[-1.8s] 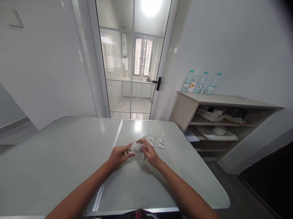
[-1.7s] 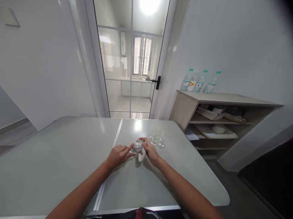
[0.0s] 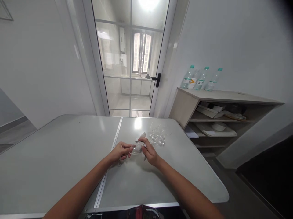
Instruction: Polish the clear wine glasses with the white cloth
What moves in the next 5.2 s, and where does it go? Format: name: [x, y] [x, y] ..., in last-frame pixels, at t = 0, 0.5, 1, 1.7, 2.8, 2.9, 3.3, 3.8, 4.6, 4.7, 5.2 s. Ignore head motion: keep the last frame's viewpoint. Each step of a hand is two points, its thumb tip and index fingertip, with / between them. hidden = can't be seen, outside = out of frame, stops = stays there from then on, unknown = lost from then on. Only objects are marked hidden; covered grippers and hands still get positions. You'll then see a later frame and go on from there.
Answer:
left hand: [134, 148]/[137, 147] [133, 152]/[134, 143] [135, 153]/[135, 145] [134, 153]/[135, 144] [133, 151]/[135, 143] [133, 151]/[136, 143] [136, 150]/[137, 145] [133, 147]/[129, 156] [134, 149]/[136, 150] [134, 147]/[135, 154] [134, 150]/[135, 148]
right hand: [143, 146]/[138, 141] [141, 142]/[137, 138] [138, 153]/[135, 139] [140, 142]/[139, 138] [140, 143]/[138, 136] [139, 144]/[137, 136] [139, 146]/[136, 140] [140, 153]/[133, 148] [139, 146]/[136, 142] stops

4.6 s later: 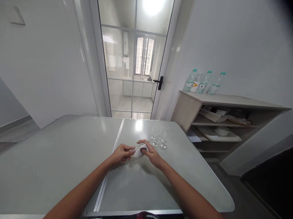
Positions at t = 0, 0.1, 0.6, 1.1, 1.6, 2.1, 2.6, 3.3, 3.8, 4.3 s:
white cloth: [140, 150] [141, 150] [140, 149] [140, 151] [141, 149] [139, 148] [142, 155] [139, 147] [143, 152] [130, 145]
clear wine glass: [136, 152] [136, 153] [135, 151] [135, 152] [137, 152] [136, 153] [141, 155] [137, 153] [142, 152] hidden
left hand: [136, 152]/[138, 153] [136, 150]/[136, 157] [136, 153]/[137, 150] [134, 156]/[138, 148] [137, 152]/[139, 149] [138, 160]/[135, 152] [139, 160]/[133, 159] [133, 154]/[130, 159] [136, 154]/[131, 159] [132, 147]/[127, 153]
right hand: [141, 149]/[138, 144] [142, 149]/[139, 145] [142, 150]/[139, 145] [140, 151]/[139, 144] [143, 149]/[139, 144] [140, 154]/[138, 150] [143, 147]/[139, 150] [140, 153]/[134, 146] [145, 143]/[140, 146] [136, 158]/[129, 146]

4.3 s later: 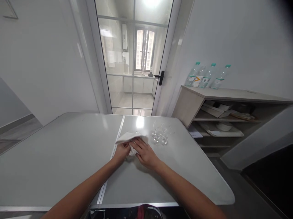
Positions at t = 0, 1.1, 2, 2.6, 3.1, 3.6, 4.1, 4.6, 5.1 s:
white cloth: [131, 141] [141, 143] [146, 142] [142, 148] [139, 149] [137, 151] [138, 153] [138, 154] [136, 155]
clear wine glass: hidden [137, 139] [139, 142] [135, 147] [133, 145] [132, 146] [130, 142] [133, 146] [133, 145]
left hand: [133, 143]/[128, 149] [133, 140]/[125, 147] [136, 144]/[132, 145] [136, 146]/[137, 136] [136, 144]/[133, 137] [136, 145]/[133, 137] [133, 145]/[132, 135] [136, 150]/[135, 138] [134, 149]/[135, 137]
right hand: [137, 153]/[130, 142] [142, 145]/[143, 132] [144, 142]/[142, 141] [136, 148]/[131, 146] [135, 152]/[134, 150] [135, 151]/[135, 151] [137, 149]/[136, 152] [134, 156]/[134, 153] [139, 156]/[138, 154]

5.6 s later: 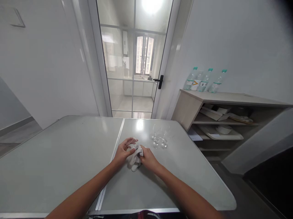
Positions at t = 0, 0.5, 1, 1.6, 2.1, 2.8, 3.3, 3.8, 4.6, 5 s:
white cloth: [136, 156] [143, 146] [144, 146] [145, 149] [145, 146] [135, 149] [136, 159] [139, 162] [143, 151] [140, 153]
clear wine glass: [132, 147] [126, 142] [133, 149] [140, 161] [139, 156] [131, 149] [132, 150] [133, 151] [135, 154] [128, 146]
left hand: [135, 149]/[134, 139] [129, 147]/[126, 135] [136, 157]/[133, 142] [141, 168]/[147, 159] [141, 165]/[143, 150] [138, 153]/[134, 140] [136, 151]/[135, 142] [134, 152]/[135, 141] [138, 161]/[138, 146] [133, 147]/[130, 138]
right hand: [139, 156]/[138, 155] [145, 143]/[145, 143] [143, 146]/[142, 144] [145, 153]/[140, 150] [146, 150]/[142, 146] [142, 157]/[136, 150] [139, 159]/[136, 156] [139, 159]/[138, 155] [139, 154]/[139, 154] [144, 155]/[141, 152]

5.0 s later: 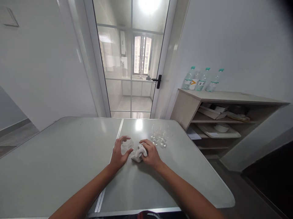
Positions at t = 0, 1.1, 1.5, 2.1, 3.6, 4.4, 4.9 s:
white cloth: [139, 153] [133, 168] [136, 161] [142, 155] [131, 191] [133, 187] [135, 189]
clear wine glass: [127, 147] [129, 143] [138, 138] [148, 135] [147, 139] stops
left hand: [132, 148]/[128, 138] [134, 146]/[130, 136] [130, 142]/[128, 136] [131, 143]/[130, 141] [131, 154]/[137, 151] [133, 156]/[138, 154] [132, 154]/[138, 153]
right hand: [143, 155]/[140, 152] [135, 170]/[130, 160] [138, 163]/[136, 155] [144, 156]/[143, 150] [126, 193]/[124, 192] [135, 192]/[125, 193] [137, 200]/[134, 197]

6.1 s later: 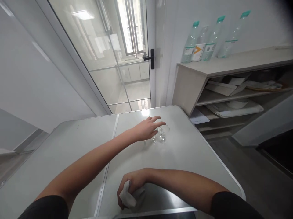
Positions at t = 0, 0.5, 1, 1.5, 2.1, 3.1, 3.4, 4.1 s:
clear wine glass: [144, 135] [144, 135] [144, 135] [141, 141] [132, 142] hidden hidden hidden
cluster of clear wine glasses: [160, 133] [158, 132] [156, 132] [153, 133] [144, 132] [106, 135] [94, 140] [84, 148]
left hand: [157, 131]/[165, 125] [157, 133]/[163, 131] [145, 133]/[160, 134] [150, 139]/[156, 130] [142, 136]/[144, 130] [103, 135]/[104, 130] [90, 139]/[91, 135] [83, 139]/[80, 138]
right hand: [126, 205]/[124, 207] [125, 205]/[123, 207] [125, 206]/[123, 208] [125, 206]/[122, 207] [123, 204]/[121, 205] [124, 200]/[122, 206] [126, 198]/[121, 207] [127, 197]/[121, 206]

